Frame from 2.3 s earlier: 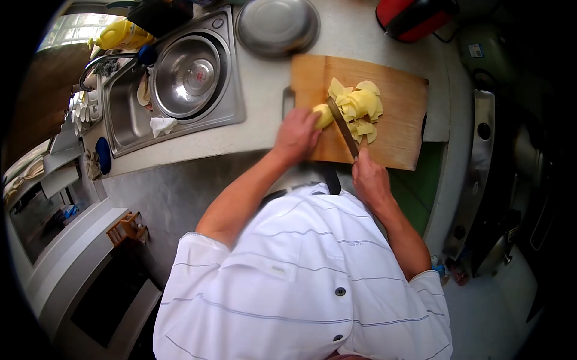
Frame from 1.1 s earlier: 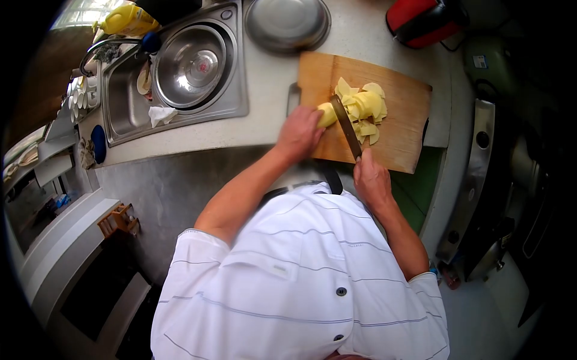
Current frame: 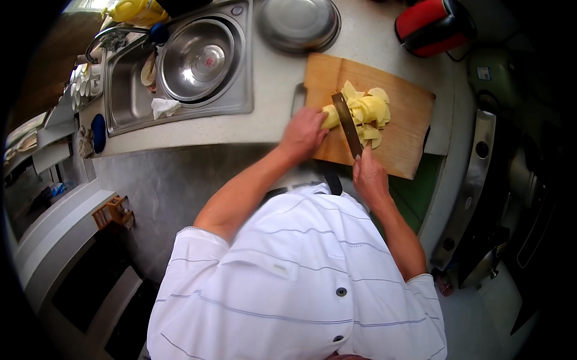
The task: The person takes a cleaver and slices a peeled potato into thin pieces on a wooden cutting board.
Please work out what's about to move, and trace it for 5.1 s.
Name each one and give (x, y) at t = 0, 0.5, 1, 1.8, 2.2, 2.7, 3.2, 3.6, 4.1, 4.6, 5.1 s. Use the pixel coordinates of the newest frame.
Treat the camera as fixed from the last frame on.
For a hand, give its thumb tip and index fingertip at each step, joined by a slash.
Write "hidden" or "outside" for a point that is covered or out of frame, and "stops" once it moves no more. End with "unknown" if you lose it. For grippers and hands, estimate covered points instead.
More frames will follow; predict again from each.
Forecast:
right hand: (356, 159)/(362, 147) (359, 160)/(363, 156) (360, 163)/(365, 158) (360, 163)/(365, 162) (358, 158)/(362, 155) (360, 162)/(370, 141) (355, 153)/(360, 149) (359, 160)/(364, 159) (356, 157)/(362, 152) (357, 160)/(362, 158) (359, 159)/(364, 158)

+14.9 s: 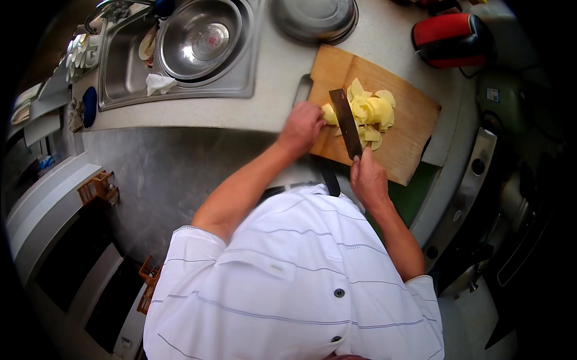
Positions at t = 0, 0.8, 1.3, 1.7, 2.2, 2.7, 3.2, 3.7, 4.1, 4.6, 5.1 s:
steel cleaver: (345, 122) (343, 120) (339, 114) (347, 120) (339, 112) (343, 117) (343, 114) (337, 110) (342, 116) (338, 111) (339, 116)
right hand: (355, 159)/(361, 158) (352, 155)/(358, 155) (348, 148)/(354, 146) (356, 156)/(362, 155) (347, 149)/(353, 148) (351, 153)/(358, 152) (351, 152)/(357, 151) (347, 145)/(352, 144) (351, 152)/(357, 151) (347, 146)/(353, 145) (350, 152)/(356, 151)

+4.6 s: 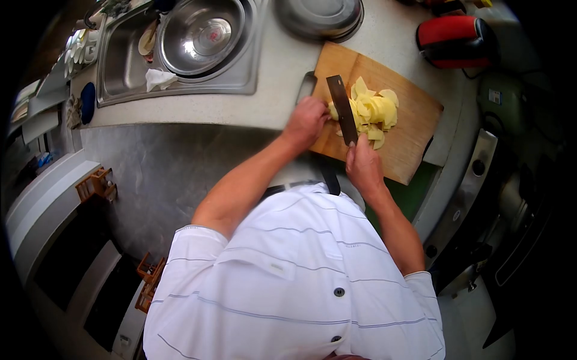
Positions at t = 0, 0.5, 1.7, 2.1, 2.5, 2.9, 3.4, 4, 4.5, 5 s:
right hand: (350, 145)/(357, 143) (353, 151)/(360, 150) (354, 152)/(360, 151) (348, 145)/(355, 143) (354, 152)/(360, 152) (348, 148)/(354, 146) (350, 150)/(356, 150) (349, 152)/(355, 152) stops

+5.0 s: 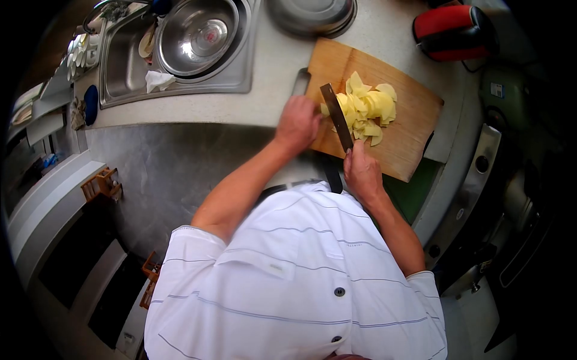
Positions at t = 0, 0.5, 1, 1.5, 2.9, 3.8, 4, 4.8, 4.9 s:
steel cleaver: (337, 116) (339, 114) (333, 111) (331, 111) (333, 113) (363, 139) (364, 139) (359, 143) (363, 140)
pile of potato slices: (367, 106) (367, 106) (367, 106) (367, 106) (367, 106) (380, 111) (382, 110) (385, 111) (381, 106)
left hand: (319, 116)/(316, 108) (320, 114)/(316, 113) (319, 112)/(315, 113) (318, 111)/(316, 112) (319, 112)/(316, 112) (344, 133)/(344, 129) (351, 123)/(350, 119) (366, 107)/(366, 105) (358, 96)/(357, 92)
right hand: (347, 152)/(353, 151) (348, 150)/(355, 150) (343, 148)/(349, 147) (342, 149)/(348, 147) (345, 151)/(351, 149) (383, 163)/(385, 165) stops

